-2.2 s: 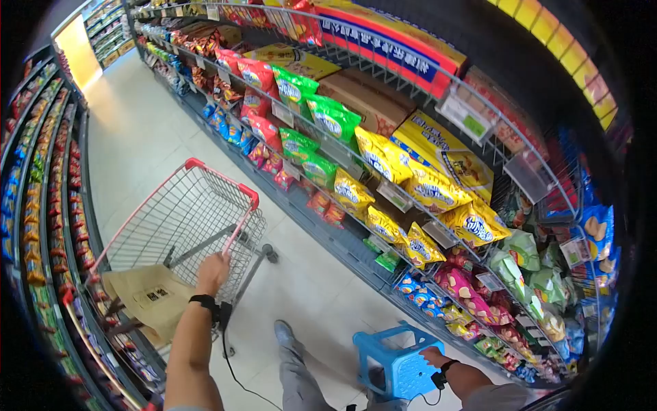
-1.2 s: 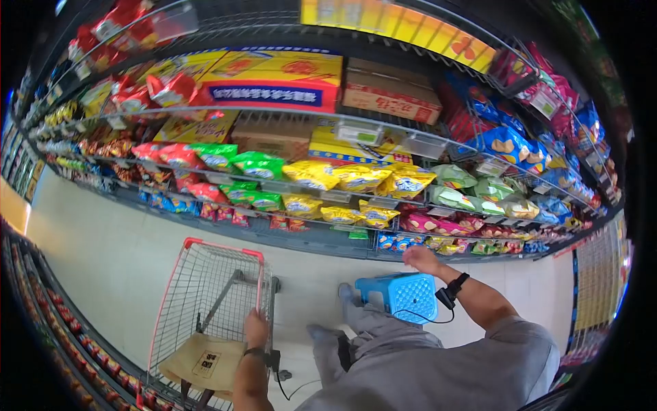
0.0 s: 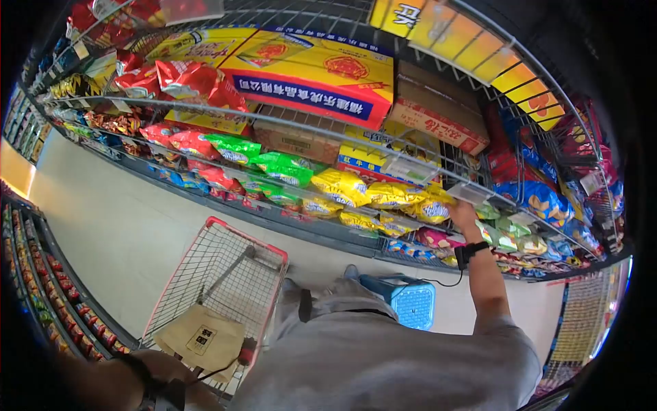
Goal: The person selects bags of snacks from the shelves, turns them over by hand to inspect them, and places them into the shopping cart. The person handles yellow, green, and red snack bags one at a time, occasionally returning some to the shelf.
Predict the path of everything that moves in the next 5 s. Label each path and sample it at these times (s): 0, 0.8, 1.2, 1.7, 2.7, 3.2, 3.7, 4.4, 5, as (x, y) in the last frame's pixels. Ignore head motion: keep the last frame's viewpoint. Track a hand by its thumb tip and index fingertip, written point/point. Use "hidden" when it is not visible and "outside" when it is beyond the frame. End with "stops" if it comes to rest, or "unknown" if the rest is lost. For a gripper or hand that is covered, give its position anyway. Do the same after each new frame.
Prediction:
yellow Bugles snack bag: (429, 208) (434, 198) (432, 201) (433, 201) (442, 209) (436, 225) (413, 253) (433, 321) (404, 332)
right hand: (446, 206)/(453, 194) (462, 215)/(464, 209) (440, 207)/(450, 192) (439, 204)/(444, 195) (468, 215)/(469, 211) (471, 239)/(472, 235) (458, 264)/(460, 259) (466, 315)/(468, 312) (430, 318)/(431, 316)

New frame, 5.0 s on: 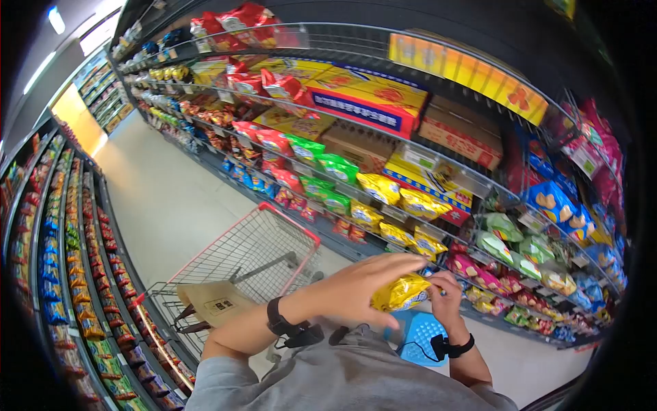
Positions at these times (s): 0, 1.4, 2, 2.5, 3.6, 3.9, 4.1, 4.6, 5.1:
yellow Bugles snack bag: (401, 293) (276, 254) (288, 246) (266, 254) (278, 259) (282, 262) (283, 263) (283, 255) (276, 278)
left hand: (395, 332)/(420, 259) (224, 240)/(227, 237) (240, 244)/(230, 233) (227, 247)/(226, 239) (222, 236)/(228, 234) (237, 250)/(245, 249) (237, 251)/(246, 250) (244, 255)/(239, 250) (239, 273)/(248, 273)
right hand: (428, 287)/(429, 283) (240, 238)/(242, 241) (255, 237)/(260, 226) (245, 229)/(251, 209) (244, 240)/(246, 239) (250, 240)/(251, 246) (250, 242)/(251, 249) (248, 251)/(252, 241) (249, 261)/(254, 265)

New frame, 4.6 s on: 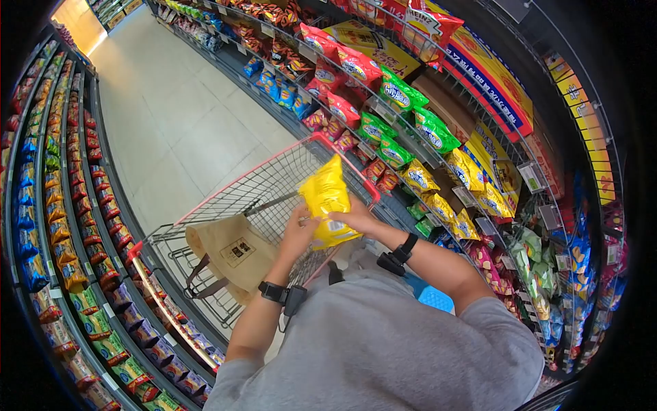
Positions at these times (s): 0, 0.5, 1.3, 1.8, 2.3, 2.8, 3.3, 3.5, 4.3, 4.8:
yellow Bugles snack bag: (328, 202) (308, 224) (303, 224) (304, 233) (305, 242) stops
yellow Bugles snack bag: (495, 199) (495, 199) (495, 199) (495, 199) (494, 203) (511, 229) (452, 217) (424, 218) (412, 211) (420, 213)
left hand: (317, 216)/(304, 204) (295, 233)/(302, 231) (308, 226)/(301, 222) (458, 208)/(461, 196) (491, 196)/(492, 191) (524, 205)/(519, 202) (450, 219)/(442, 196) (423, 219)/(412, 201) (401, 210)/(398, 203) (419, 222)/(409, 204)
right hand: (329, 216)/(329, 197) (321, 225)/(316, 224) (409, 235)/(405, 233) (486, 238)/(490, 232) (511, 221)/(512, 218) (525, 245)/(531, 221) (481, 226)/(468, 213) (452, 228)/(438, 215) (450, 224)/(435, 207) (449, 232)/(438, 212)

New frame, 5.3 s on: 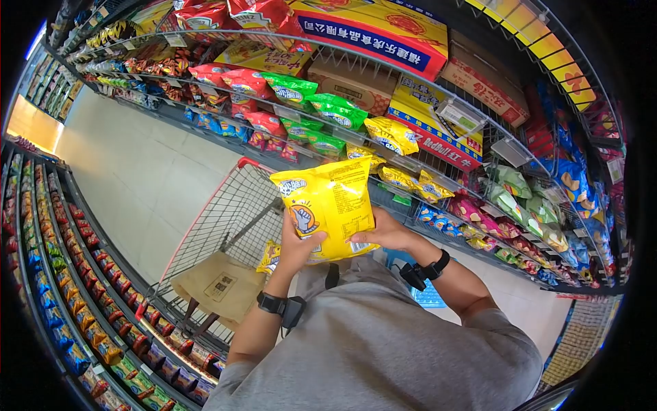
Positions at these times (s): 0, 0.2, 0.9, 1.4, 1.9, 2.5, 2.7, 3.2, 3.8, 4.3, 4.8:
yellow Bugles snack bag: (328, 210) (327, 208) (318, 208) (316, 206) (306, 198) (267, 230) (254, 245) stops
left hand: (325, 230)/(306, 205) (320, 220)/(306, 204) (306, 211)/(302, 204) (298, 208)/(299, 203) (292, 213)/(283, 208) (256, 252)/(248, 246) (280, 303)/(282, 300) (288, 285)/(288, 290) (295, 342)/(301, 343) (300, 350)/(305, 351) unknown
right hand: (352, 238)/(344, 216) (351, 227)/(344, 212) (353, 227)/(349, 216) (352, 227)/(349, 208) (326, 220)/(325, 201) (325, 239)/(317, 228) (391, 268)/(390, 272) (402, 261)/(403, 265) (406, 311)/(401, 317) (416, 308)/(413, 313) (414, 316)/(411, 319)

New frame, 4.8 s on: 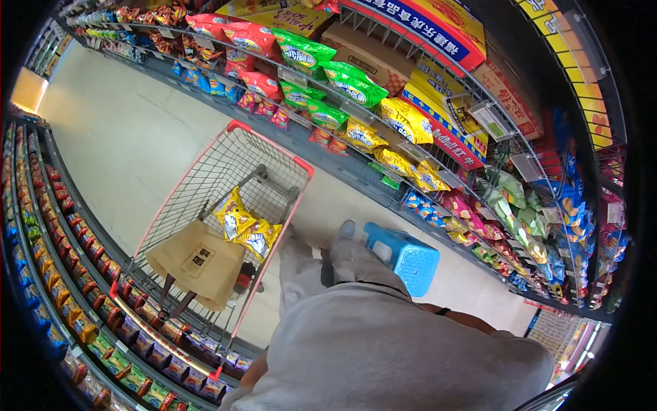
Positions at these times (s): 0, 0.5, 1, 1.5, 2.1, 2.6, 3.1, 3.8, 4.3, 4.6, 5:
right hand: (401, 308)/(397, 310) (388, 319)/(384, 320) (403, 295)/(397, 293) (405, 269)/(407, 270) (384, 269)/(378, 261) (321, 280)/(321, 273) (321, 276)/(322, 272) (358, 297)/(357, 290) (356, 274)/(354, 269) (427, 141)/(437, 119) (441, 141)/(439, 137)

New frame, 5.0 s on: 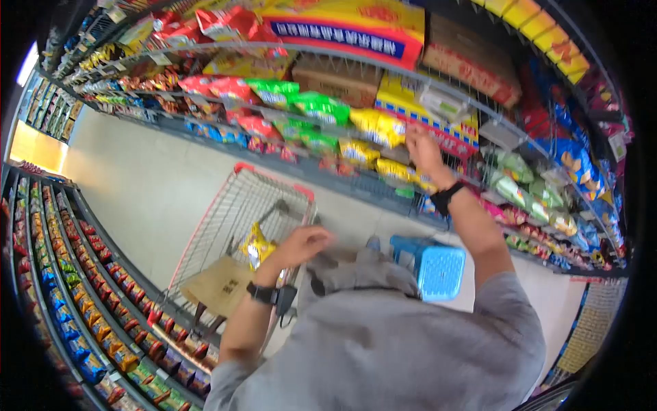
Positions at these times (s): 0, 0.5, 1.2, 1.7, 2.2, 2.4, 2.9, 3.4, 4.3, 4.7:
yellow Bugles snack bag: (379, 126) (397, 172) (389, 221) (306, 228) (260, 242) (257, 244) (255, 218) (255, 240) (253, 249) (256, 249)
left hand: (327, 245)/(332, 242) (356, 240)/(353, 213) (389, 226)/(377, 207) (286, 225)/(282, 216) (244, 251)/(240, 237) (240, 253)/(237, 240) (246, 248)/(237, 231) (242, 257)/(243, 241) (237, 252)/(231, 234) (231, 243)/(229, 232)
right hand: (412, 138)/(410, 135) (440, 176)/(437, 170) (419, 220)/(410, 191) (322, 229)/(317, 213) (258, 249)/(258, 232) (251, 250)/(252, 235) (252, 240)/(253, 210) (249, 238)/(249, 212) (249, 222)/(252, 226) (252, 223)/(251, 214)

